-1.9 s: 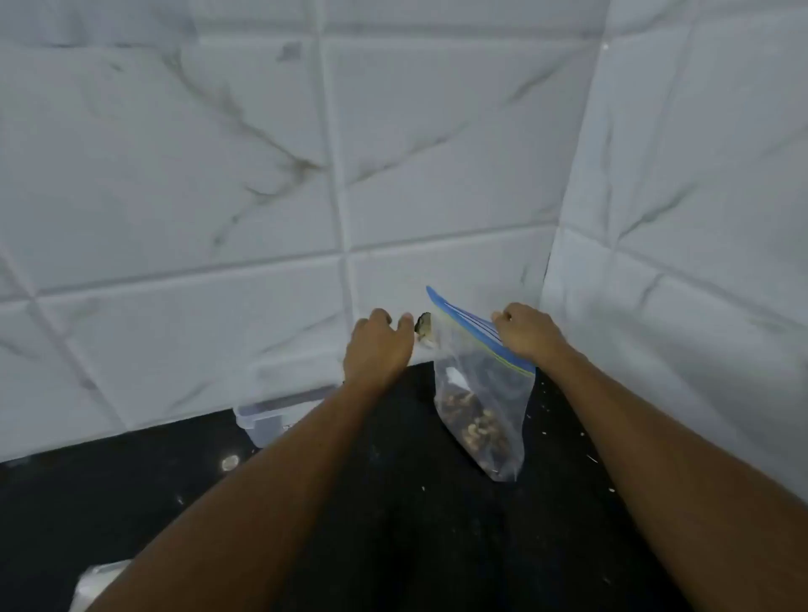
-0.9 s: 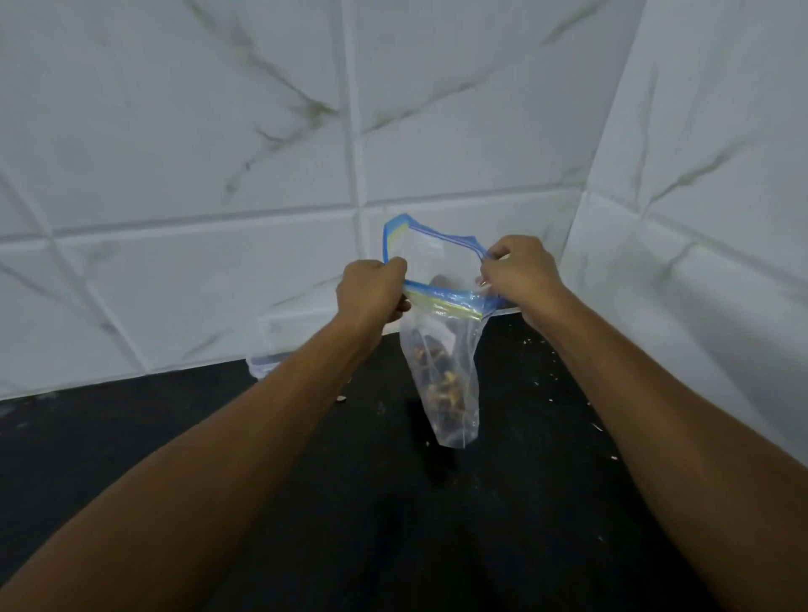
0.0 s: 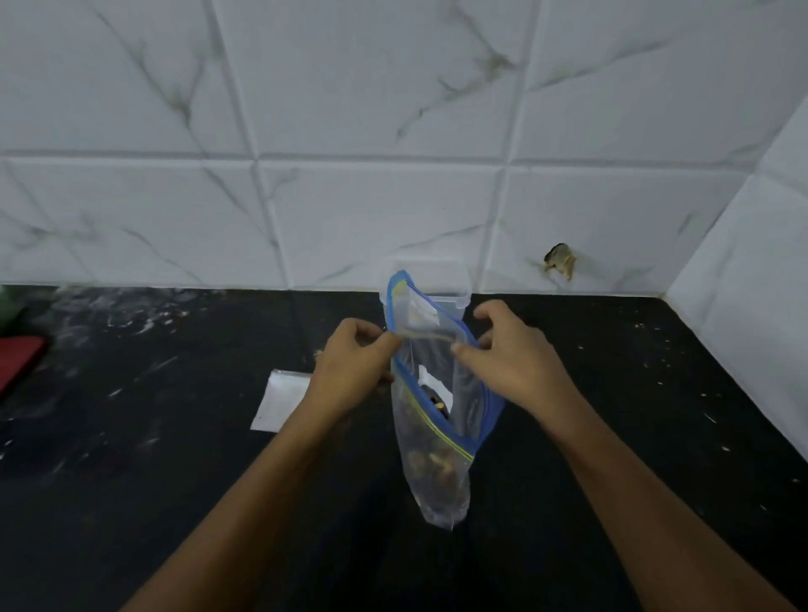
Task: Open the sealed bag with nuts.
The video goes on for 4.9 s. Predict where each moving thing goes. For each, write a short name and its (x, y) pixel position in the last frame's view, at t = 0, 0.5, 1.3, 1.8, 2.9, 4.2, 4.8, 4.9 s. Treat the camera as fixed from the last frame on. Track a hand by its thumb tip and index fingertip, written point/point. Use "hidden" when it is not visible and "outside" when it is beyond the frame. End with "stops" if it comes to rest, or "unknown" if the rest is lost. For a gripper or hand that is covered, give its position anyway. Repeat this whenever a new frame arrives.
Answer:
large blue-zip bag of nuts: (437, 404) (436, 392) (421, 427) (432, 411) (430, 372) (441, 409) (441, 416) (434, 414)
left hand: (398, 332)/(385, 336) (365, 344)/(378, 332) (399, 348)/(397, 359) (382, 309)/(410, 335) (382, 346)/(394, 341) (395, 327)/(380, 323) (382, 378)/(399, 382) (387, 369)/(399, 371)
right hand: (451, 342)/(471, 317) (493, 322)/(480, 316) (446, 356)/(444, 358) (494, 320)/(474, 328) (491, 329)/(481, 342) (484, 358)/(477, 355) (456, 355)/(443, 368) (466, 349)/(453, 350)

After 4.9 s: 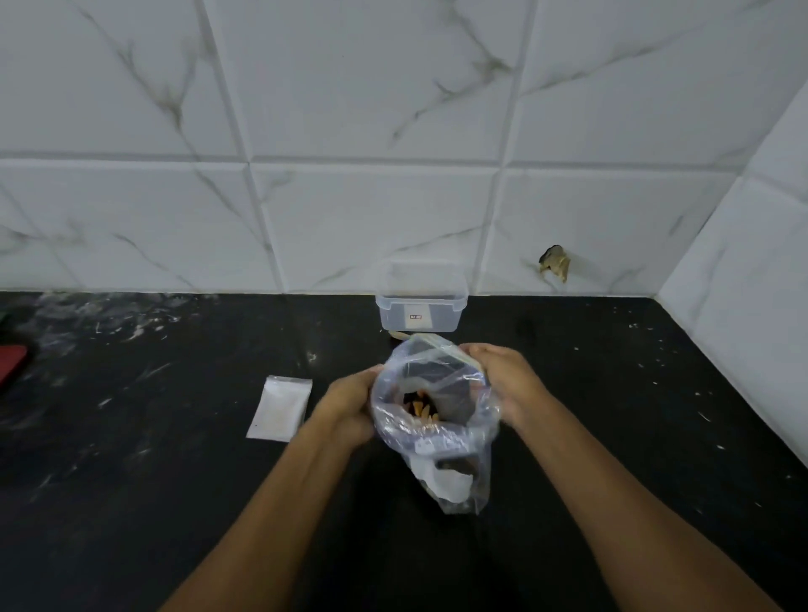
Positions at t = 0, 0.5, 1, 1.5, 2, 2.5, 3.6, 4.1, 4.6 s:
large blue-zip bag of nuts: (436, 419) (431, 430) (424, 414) (432, 435) (434, 438) (440, 403) (434, 438) (438, 441) (439, 434)
left hand: (387, 374)/(399, 375) (398, 369)/(376, 366) (380, 398)/(390, 399) (397, 389)/(406, 401) (413, 434)/(394, 460) (370, 387)/(393, 383) (393, 367)/(384, 369) (427, 420)/(412, 435) (389, 400)/(410, 403)
right hand: (466, 353)/(453, 353) (459, 377)/(461, 387) (479, 372)/(466, 380) (483, 398)/(479, 413) (465, 373)/(460, 400) (512, 369)/(487, 372) (485, 402)/(476, 398) (442, 399)/(440, 412) (488, 404)/(478, 406)

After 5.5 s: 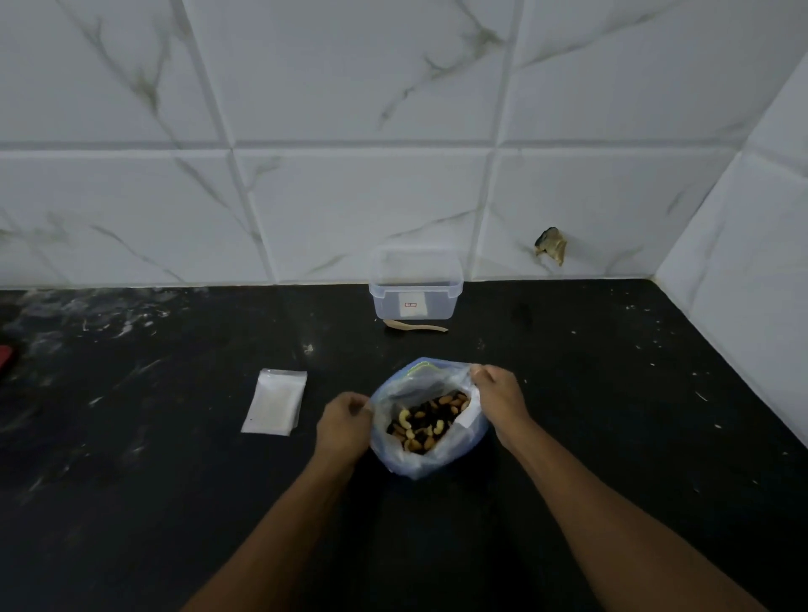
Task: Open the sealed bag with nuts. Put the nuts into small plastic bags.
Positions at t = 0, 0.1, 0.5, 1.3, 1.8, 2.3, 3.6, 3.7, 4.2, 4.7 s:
small clear zip bag: hidden hidden hidden hidden hidden hidden (289, 376) (297, 375) (376, 390) (410, 405)
left hand: (369, 404)/(371, 402) (360, 389)/(367, 387) (397, 404)/(399, 384) (407, 436)/(417, 396) (355, 392)/(357, 372) (245, 413)/(252, 390) (269, 363)/(274, 367) (280, 360)/(284, 370) (385, 382)/(383, 393) (404, 393)/(414, 405)
right hand: (475, 369)/(467, 382) (476, 372)/(468, 385) (471, 388)/(465, 374) (453, 432)/(453, 402) (423, 399)/(419, 407) (298, 413)/(297, 414) (299, 403)/(302, 401) (305, 414)/(312, 400) (381, 373)/(376, 383) (413, 385)/(403, 389)

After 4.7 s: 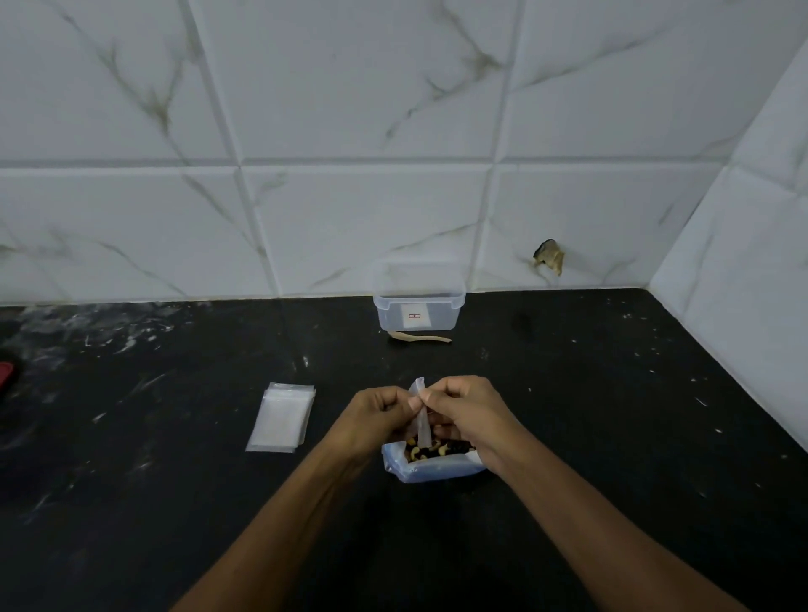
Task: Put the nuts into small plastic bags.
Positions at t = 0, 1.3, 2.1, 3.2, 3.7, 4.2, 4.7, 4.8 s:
small clear zip bag: (422, 414) (441, 412) (398, 387) (382, 362) (397, 423) (403, 427) (396, 420) (399, 413)
small wooden spoon: (419, 338) (419, 338) (417, 336) (433, 341) (483, 422) (481, 428) (464, 435) (466, 432)
left hand: (415, 402)/(425, 415) (471, 430)/(445, 360) (426, 401)/(403, 362) (411, 376)/(387, 338) (423, 442)/(406, 394) (429, 446)/(413, 399) (425, 437)/(403, 391) (430, 433)/(403, 385)
right hand: (424, 394)/(414, 399) (442, 393)/(447, 393) (429, 338)/(427, 342) (439, 353)/(436, 339) (489, 441)/(483, 416) (494, 432)/(493, 427) (488, 438)/(476, 434) (491, 433)/(481, 432)

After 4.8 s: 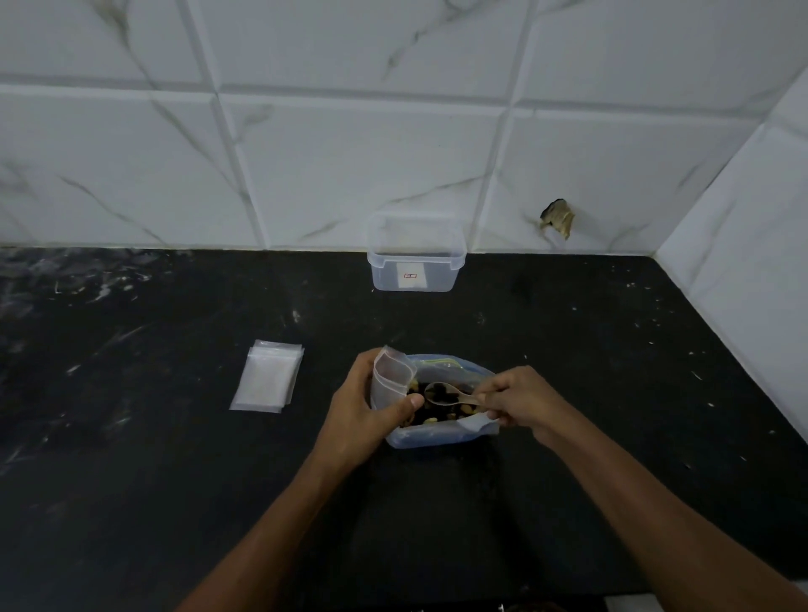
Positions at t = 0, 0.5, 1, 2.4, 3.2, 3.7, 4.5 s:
small clear zip bag: (391, 380) (425, 354) (416, 356) (406, 360) (414, 353) (394, 372) (390, 363)
small wooden spoon: (458, 397) (466, 337) (459, 329) (472, 358) (456, 323) (467, 406) (457, 397)
left hand: (423, 401)/(397, 350) (455, 366)/(427, 325) (446, 365)/(421, 330) (437, 373)/(415, 334) (443, 362)/(422, 329) (426, 387)/(407, 349) (420, 375)/(400, 340)
right hand: (486, 401)/(475, 399) (491, 333)/(476, 335) (473, 334)/(463, 328) (499, 364)/(483, 362) (470, 347)/(464, 338) (485, 402)/(480, 405) (482, 403)/(473, 402)

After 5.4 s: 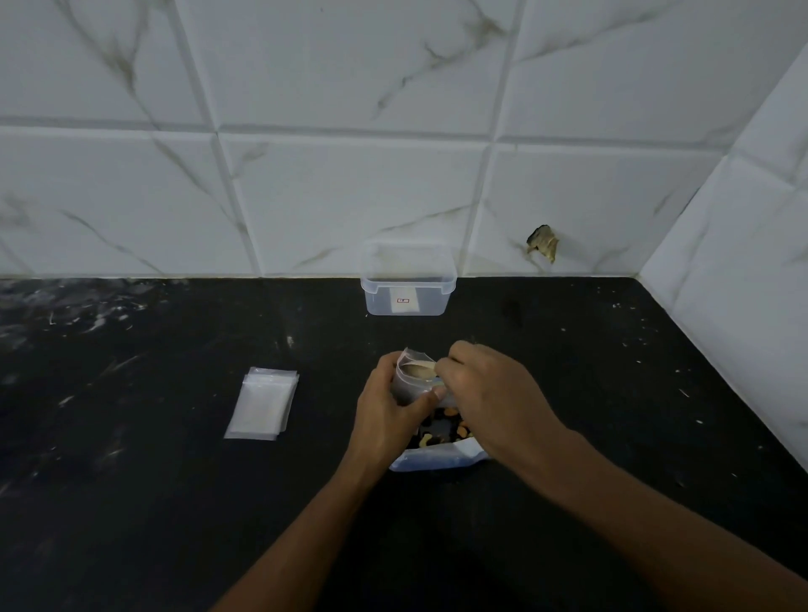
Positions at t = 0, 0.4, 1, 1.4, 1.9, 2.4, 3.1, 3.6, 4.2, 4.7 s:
small clear zip bag: (415, 381) (386, 383) (385, 392) (384, 383) (407, 370) (414, 370) (386, 370) (393, 377) (416, 379) (422, 387)
small wooden spoon: (429, 371) (473, 394) (448, 433) (456, 423) (457, 338) (429, 363) (463, 424) (461, 432) stops
left hand: (440, 390)/(422, 356) (415, 391)/(394, 358) (413, 402)/(394, 370) (412, 393)/(393, 360) (435, 380)/(412, 346) (438, 381)/(419, 349) (414, 380)/(384, 342) (422, 385)/(395, 353) (411, 380)/(408, 362) (410, 369)/(415, 366)
right hand: (451, 417)/(444, 393) (488, 383)/(479, 391) (470, 436)/(454, 439) (479, 426)/(468, 427) (484, 341)/(470, 339) (457, 400)/(448, 382) (479, 416)/(472, 418) (442, 386)/(442, 378) (438, 367)/(430, 371) (434, 368)/(428, 369)

